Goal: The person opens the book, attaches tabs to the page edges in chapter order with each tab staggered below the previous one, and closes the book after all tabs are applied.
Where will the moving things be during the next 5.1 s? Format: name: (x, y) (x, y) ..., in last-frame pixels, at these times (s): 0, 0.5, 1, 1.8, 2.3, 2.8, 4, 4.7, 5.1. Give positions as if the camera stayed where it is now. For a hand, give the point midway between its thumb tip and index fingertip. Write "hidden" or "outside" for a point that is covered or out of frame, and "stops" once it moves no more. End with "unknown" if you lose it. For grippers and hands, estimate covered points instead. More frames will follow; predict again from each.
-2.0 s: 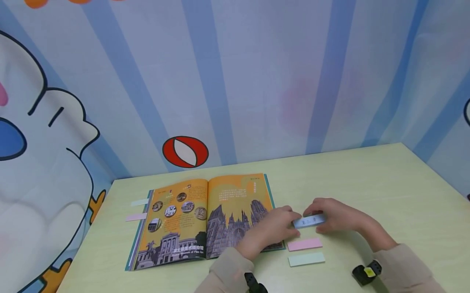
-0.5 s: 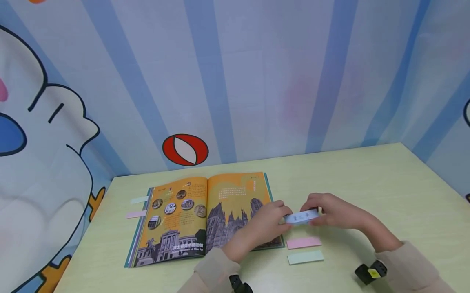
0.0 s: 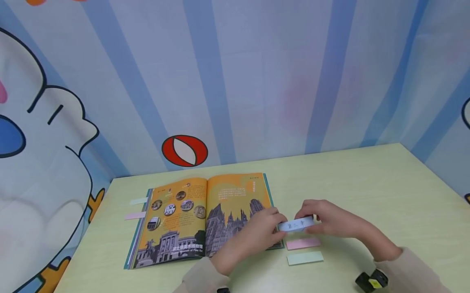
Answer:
blue sticky note pad: (297, 225) (294, 233) (292, 232) (288, 226) (286, 222) (285, 222) (287, 218) (285, 218) (294, 219)
blue sticky tab with handwriting: (297, 224) (294, 231) (292, 231) (288, 224) (286, 221) (285, 220) (283, 227) (282, 228) (284, 213)
left hand: (282, 222) (280, 229) (279, 228) (276, 222) (276, 219) (275, 218) (274, 216) (274, 216) (289, 215)
right hand: (293, 222) (291, 228) (289, 228) (293, 211) (292, 209) (291, 213) (283, 228) (291, 218) (295, 205)

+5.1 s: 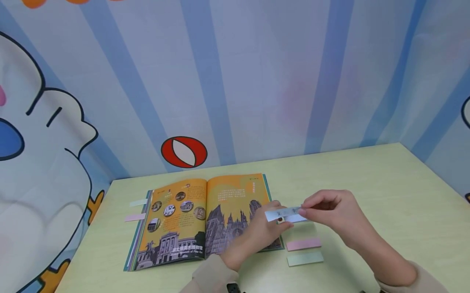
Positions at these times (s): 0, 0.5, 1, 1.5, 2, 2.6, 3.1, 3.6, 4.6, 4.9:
blue sticky note pad: (294, 219) (302, 228) stops
blue sticky tab with handwriting: (283, 213) (286, 204) (285, 194) (282, 205) (281, 211) (281, 212) (282, 212) (284, 213) (281, 213) (280, 214)
left hand: (289, 215) (289, 224) (282, 215) (260, 201) (264, 210) (270, 217) (271, 220) (273, 218) (268, 219) (268, 219)
right hand: (294, 205) (296, 195) (294, 186) (287, 196) (285, 201) stops

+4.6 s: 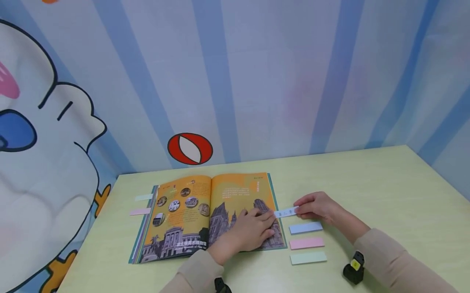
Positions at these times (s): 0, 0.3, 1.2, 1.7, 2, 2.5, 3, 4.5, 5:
left hand: (272, 218) (271, 218) (270, 218) (253, 206) (209, 195) (156, 204) (143, 213) unknown
right hand: (288, 203) (288, 202) (287, 202) (292, 199) (290, 194) (273, 194) (247, 200) (210, 223) (211, 224)

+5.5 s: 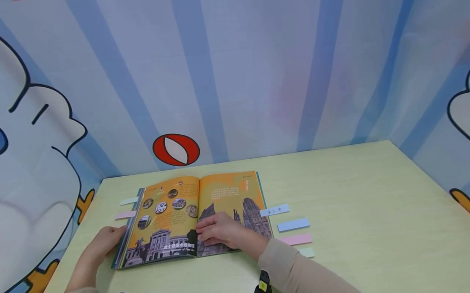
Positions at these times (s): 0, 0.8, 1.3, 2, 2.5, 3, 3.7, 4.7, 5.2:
illustrated book with purple cover: (198, 216) (197, 215) (196, 212) (196, 209) (196, 207) (198, 203) (211, 207) (224, 208) (225, 205)
right hand: (199, 225) (199, 223) (199, 222) (197, 218) (197, 211) (200, 204) (207, 190) (227, 183) (237, 185)

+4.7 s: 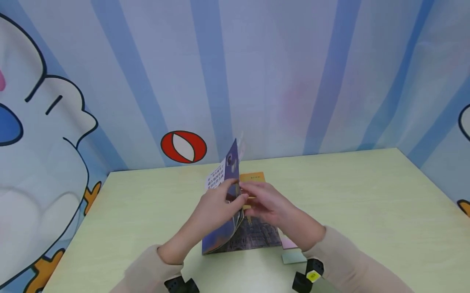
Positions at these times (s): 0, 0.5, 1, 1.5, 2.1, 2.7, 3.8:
left hand: (243, 185) (251, 190) (261, 197) (269, 206) (267, 217) unknown
right hand: (237, 182) (246, 184) (255, 190) (261, 195) (265, 203) (270, 207) (253, 223)

